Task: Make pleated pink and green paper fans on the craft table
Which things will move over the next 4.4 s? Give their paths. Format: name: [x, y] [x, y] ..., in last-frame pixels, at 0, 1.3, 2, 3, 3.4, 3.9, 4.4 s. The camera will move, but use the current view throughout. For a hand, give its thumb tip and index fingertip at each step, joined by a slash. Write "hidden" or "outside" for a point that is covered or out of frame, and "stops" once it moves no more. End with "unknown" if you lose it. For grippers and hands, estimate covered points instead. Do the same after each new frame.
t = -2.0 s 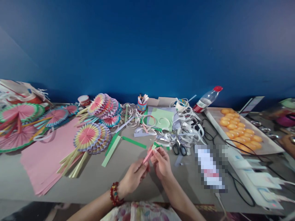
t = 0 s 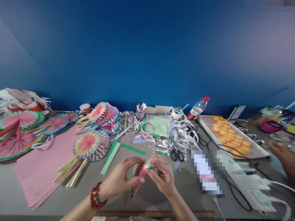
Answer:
pleated pink and green paper fan: [141, 175] [143, 171] [145, 172] [147, 168] [145, 169] [145, 170] [145, 167]
left hand: [145, 181]/[146, 164] [151, 178]/[151, 168] [146, 171]/[148, 173] [143, 168]/[145, 170] [146, 170]/[147, 170] [144, 171]/[146, 176] [146, 167]/[146, 175]
right hand: [148, 168]/[147, 172] [153, 173]/[150, 169] [154, 173]/[150, 170] [153, 168]/[154, 171] [154, 165]/[155, 165] [154, 160]/[154, 160] [151, 163]/[149, 152]

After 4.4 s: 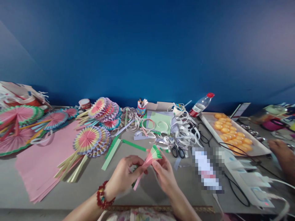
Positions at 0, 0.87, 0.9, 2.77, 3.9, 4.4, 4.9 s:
pleated pink and green paper fan: [146, 165] [150, 161] [150, 161] [165, 160] [161, 161] [163, 162] [163, 164]
left hand: [147, 164]/[147, 172] [144, 173]/[148, 161] [144, 173]/[149, 161] [144, 169]/[145, 168] [150, 175]/[149, 151] [145, 163]/[147, 167] [146, 163]/[149, 167]
right hand: [153, 161]/[150, 150] [152, 158]/[152, 159] [152, 158]/[152, 159] [159, 158]/[158, 158] [156, 159]/[155, 157] [153, 159]/[154, 159] [151, 160]/[152, 162]

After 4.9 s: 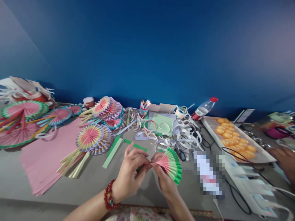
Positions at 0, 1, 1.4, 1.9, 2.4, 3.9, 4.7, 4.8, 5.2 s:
pleated pink and green paper fan: [165, 165] [165, 159] [153, 165] [156, 163] [151, 157] [142, 153] stops
left hand: [148, 163]/[150, 167] [141, 167]/[143, 166] [145, 177]/[145, 158] [144, 165]/[145, 168] [145, 161]/[145, 166] [142, 151]/[141, 152] stops
right hand: [153, 161]/[154, 163] [158, 158]/[156, 158] [149, 164]/[150, 163] [148, 166]/[148, 163] [150, 160]/[149, 159] [143, 151]/[144, 150] stops

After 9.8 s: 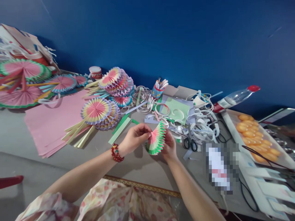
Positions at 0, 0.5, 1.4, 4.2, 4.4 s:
pleated pink and green paper fan: [156, 138] [155, 137] [154, 135] [157, 141] [158, 143]
left hand: [153, 134]/[151, 133] [152, 133]/[150, 133] [153, 133]/[150, 133] [151, 134]/[151, 137] [149, 135]/[150, 140]

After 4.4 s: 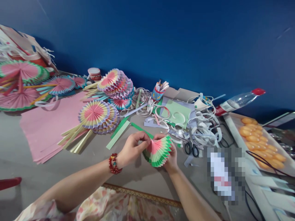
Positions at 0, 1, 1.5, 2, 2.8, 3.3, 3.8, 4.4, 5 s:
pleated pink and green paper fan: [158, 150] [157, 151] [158, 145] [156, 144] [153, 143] [146, 139] [150, 143] [152, 145] [152, 145]
stack of light green and lavender paper sheets: [176, 114] [176, 114] [176, 114] [176, 114] [176, 114] [176, 114] [176, 114] [182, 110] [175, 117]
thin roll of double-sided tape: [162, 113] [162, 113] [162, 113] [162, 113] [162, 113] [162, 113] [162, 113] [166, 110] [168, 112]
left hand: [149, 141]/[150, 146] [152, 142]/[150, 147] [155, 140]/[151, 144] [155, 140]/[151, 141] [153, 143]/[151, 140] [150, 139]/[147, 134] [151, 140]/[149, 140] [154, 141]/[150, 143] [154, 141]/[150, 143]
right hand: [158, 146]/[156, 142] [160, 149]/[156, 144] [156, 142]/[157, 139] [156, 143]/[156, 138] [159, 144]/[155, 142] [161, 140]/[160, 137] [186, 127]/[180, 117] [195, 123]/[188, 117] [191, 135]/[184, 129]

